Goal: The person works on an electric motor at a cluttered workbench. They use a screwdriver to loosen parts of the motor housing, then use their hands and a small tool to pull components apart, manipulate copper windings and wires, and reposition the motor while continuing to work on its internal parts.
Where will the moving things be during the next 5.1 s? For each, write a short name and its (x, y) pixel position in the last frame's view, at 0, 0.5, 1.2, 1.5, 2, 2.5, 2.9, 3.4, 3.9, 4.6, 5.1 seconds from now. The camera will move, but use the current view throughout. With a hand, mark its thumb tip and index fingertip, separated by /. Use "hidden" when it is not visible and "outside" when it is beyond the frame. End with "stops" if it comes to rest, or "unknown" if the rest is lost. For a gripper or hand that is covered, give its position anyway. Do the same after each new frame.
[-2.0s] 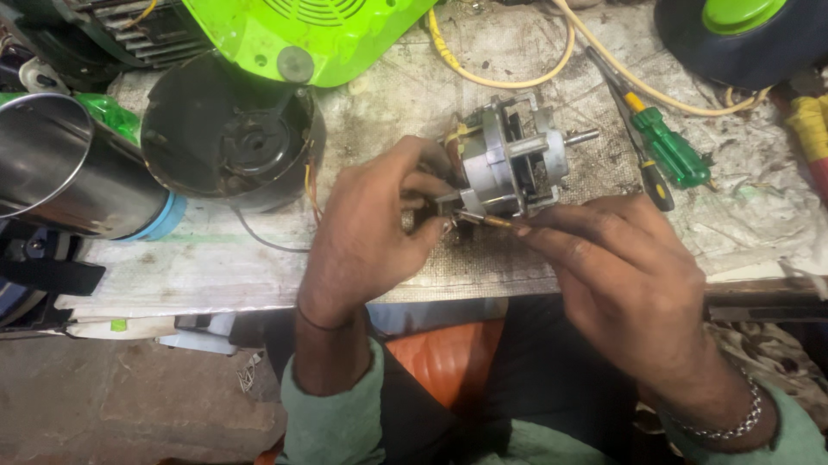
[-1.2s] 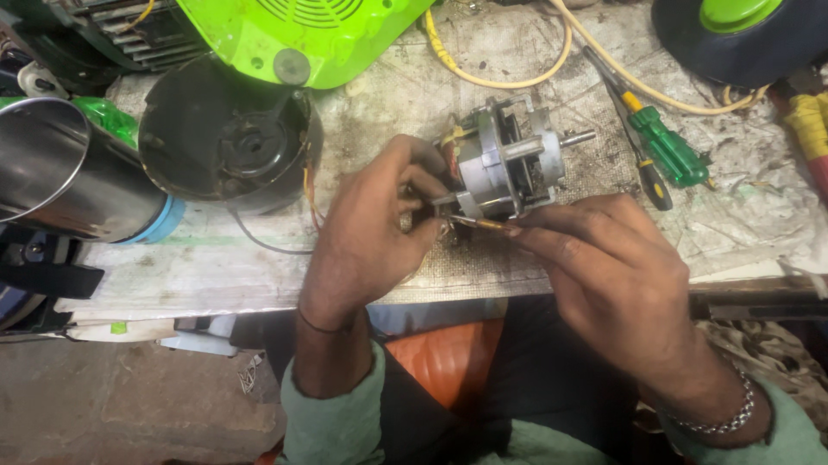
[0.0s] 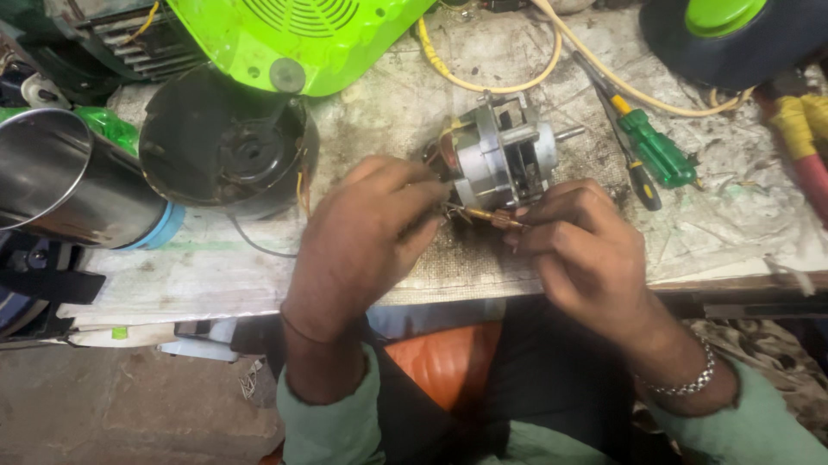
amber-handled screwdriver: (501, 220) (502, 212) (503, 213) (510, 217) (507, 219) (505, 219) (504, 218) (503, 214) (505, 210) (507, 204) (495, 209)
left hand: (439, 223)/(445, 187) (435, 211)/(449, 189) (435, 217)/(445, 191) (431, 215)/(448, 188) (423, 204)/(443, 189) (423, 212)/(447, 189) (421, 208)/(446, 191) (423, 215)/(445, 190) (437, 216)/(440, 196) (439, 208)/(431, 189) (440, 202)/(434, 187)
right hand: (534, 238)/(522, 238) (539, 233)/(535, 241) (535, 231)/(537, 238) (530, 228)/(546, 234) (521, 227)/(535, 236) (524, 229)/(540, 239) (522, 231)/(535, 240) (535, 230)/(534, 234) (540, 223)/(536, 228) (521, 217)/(526, 185) (498, 222)/(511, 205)

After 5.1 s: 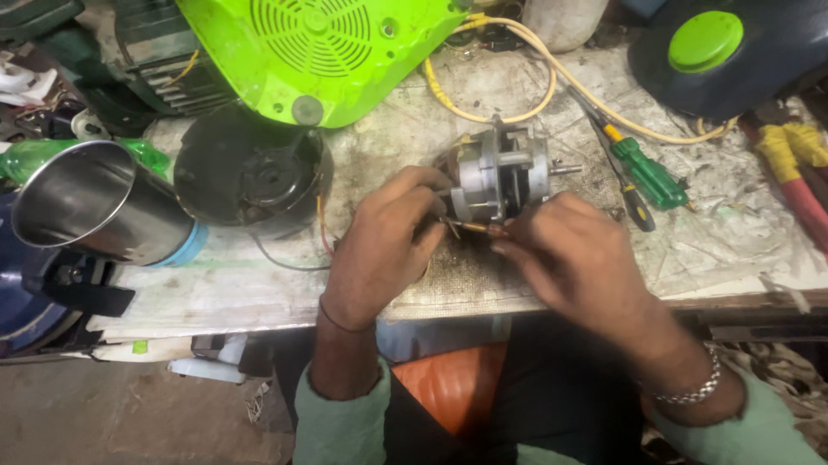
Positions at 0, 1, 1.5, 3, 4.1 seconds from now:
silver electric motor with wires: (498, 174) (504, 171) (497, 179) (476, 182) (484, 178)
amber-handled screwdriver: (498, 231) (545, 217) (592, 138) (564, 180) (564, 180)
left hand: (445, 224)/(440, 210) (438, 217)/(431, 209) (422, 238)/(413, 221) (412, 227)/(402, 214) (513, 233)/(505, 203)
right hand: (501, 244)/(513, 228) (556, 228)/(577, 224) (588, 191)/(583, 153) (654, 263)/(662, 140) (552, 216)/(547, 189)

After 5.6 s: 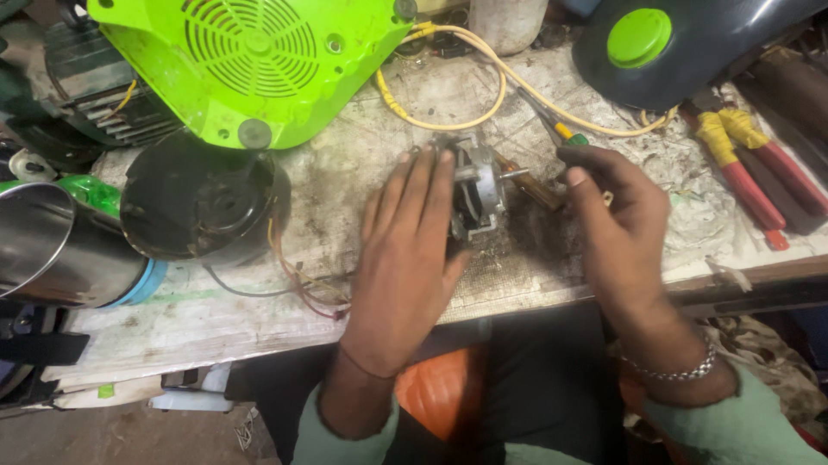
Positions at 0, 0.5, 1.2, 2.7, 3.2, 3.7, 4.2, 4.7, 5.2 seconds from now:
silver electric motor with wires: (455, 189) (450, 187) (410, 204) (379, 200) stops
green-handled screwdriver: (576, 142) (576, 142) (576, 142) (576, 142) (600, 143) (588, 159) stops
small file with black and yellow handle: (573, 171) (573, 171) (573, 171) (573, 171) (573, 171) (577, 175) (512, 254) (499, 240) (504, 249)
small carbon brush with spring: (605, 198) hidden hidden hidden hidden hidden hidden hidden (599, 233)
left hand: (471, 254)/(443, 148) (471, 236)/(429, 151) (398, 238)/(374, 196) (348, 209)/(337, 187) (354, 222)/(331, 174) (512, 267)/(495, 225) (527, 301)/(551, 241) (496, 294)/(487, 255) (503, 283)/(490, 270)
right hand: (572, 177)/(566, 151) (547, 196)/(552, 148) (549, 195)/(544, 171) (533, 205)/(547, 184) (618, 156)/(629, 138) (573, 187)/(587, 154) (533, 284)/(534, 235) (581, 193)/(593, 169) (555, 222)/(553, 200)

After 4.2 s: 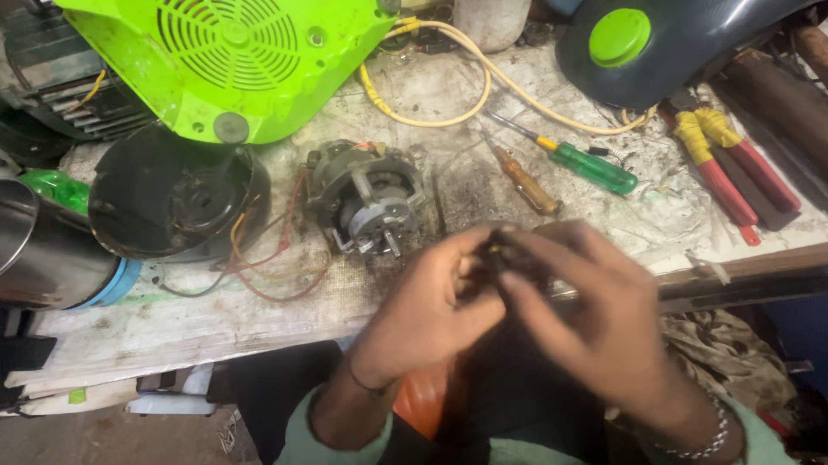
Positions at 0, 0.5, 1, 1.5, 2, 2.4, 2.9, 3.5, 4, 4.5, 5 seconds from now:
small file with black and yellow handle: (495, 251) (483, 237) (489, 246) (488, 250) (487, 248) (488, 248) (488, 250) (486, 251) (486, 255) (486, 250) (477, 254)
small carbon brush with spring: hidden hidden (582, 230) hidden hidden hidden hidden hidden hidden hidden (567, 207)
left hand: (512, 298)/(534, 238) (481, 291)/(472, 252) (488, 280)/(476, 267) (491, 274)/(477, 275) (491, 272)/(478, 276) (488, 273)/(475, 278) (487, 273)/(474, 276) (484, 275)/(473, 280) (487, 276)/(473, 275) (490, 277)/(472, 277) (471, 294)/(456, 277)
right hand: (518, 281)/(518, 233) (564, 191)/(575, 167) (539, 220)/(537, 198) (512, 237)/(509, 215) (512, 244)/(501, 225) (512, 238)/(503, 218) (502, 250)/(493, 233) (510, 244)/(501, 222) (497, 254)/(491, 245) (523, 236)/(513, 228) (571, 219)/(569, 203)

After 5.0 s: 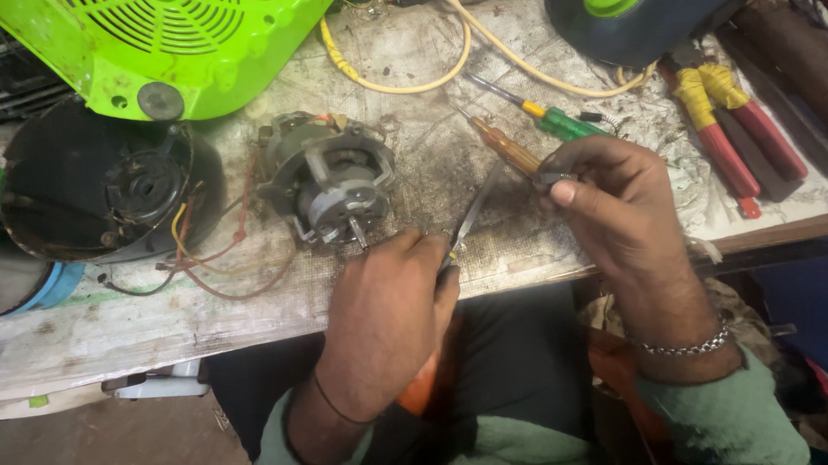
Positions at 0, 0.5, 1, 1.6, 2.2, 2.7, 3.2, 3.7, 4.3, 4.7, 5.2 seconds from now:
small carbon brush with spring: (556, 178) (574, 193) (517, 197) (484, 206) (487, 214) (482, 221) (483, 223) (493, 203) (488, 227) (564, 159) (547, 164)
right hand: (560, 191)/(558, 173) (560, 208)/(564, 194) (509, 198)/(503, 181) (484, 221)/(485, 194) (500, 210)/(480, 198) (490, 220)/(475, 205) (488, 223)/(472, 208) (500, 209)/(487, 194) (492, 226)/(480, 216) (572, 165)/(563, 161) (532, 190)/(537, 160)

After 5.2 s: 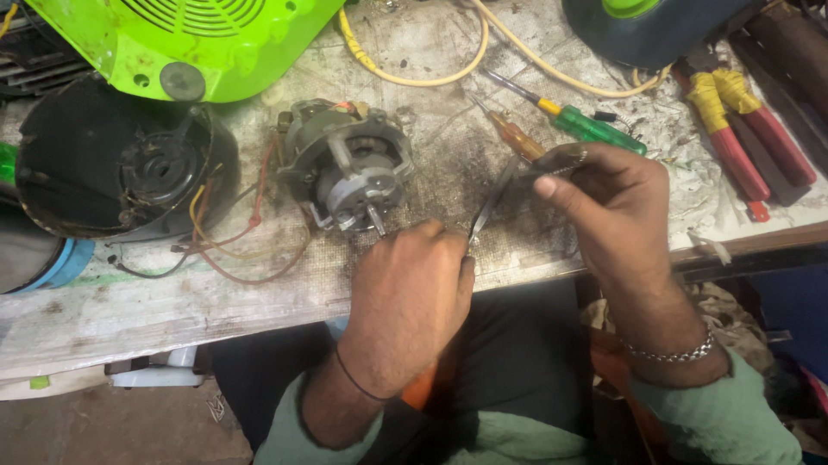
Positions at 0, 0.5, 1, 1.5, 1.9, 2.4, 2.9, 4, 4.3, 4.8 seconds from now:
small carbon brush with spring: (556, 164) (514, 179) (498, 190) (496, 192) (498, 193) (506, 198) (511, 194) (501, 208) (495, 213) (493, 221)
right hand: (540, 189)/(547, 160) (515, 195)/(518, 167) (508, 203)/(507, 179) (510, 199)/(508, 173) (506, 203)/(503, 180) (504, 201)/(519, 163) (512, 193)/(538, 146) (502, 209)/(519, 170) (499, 213)/(514, 178) (499, 217)/(512, 188)

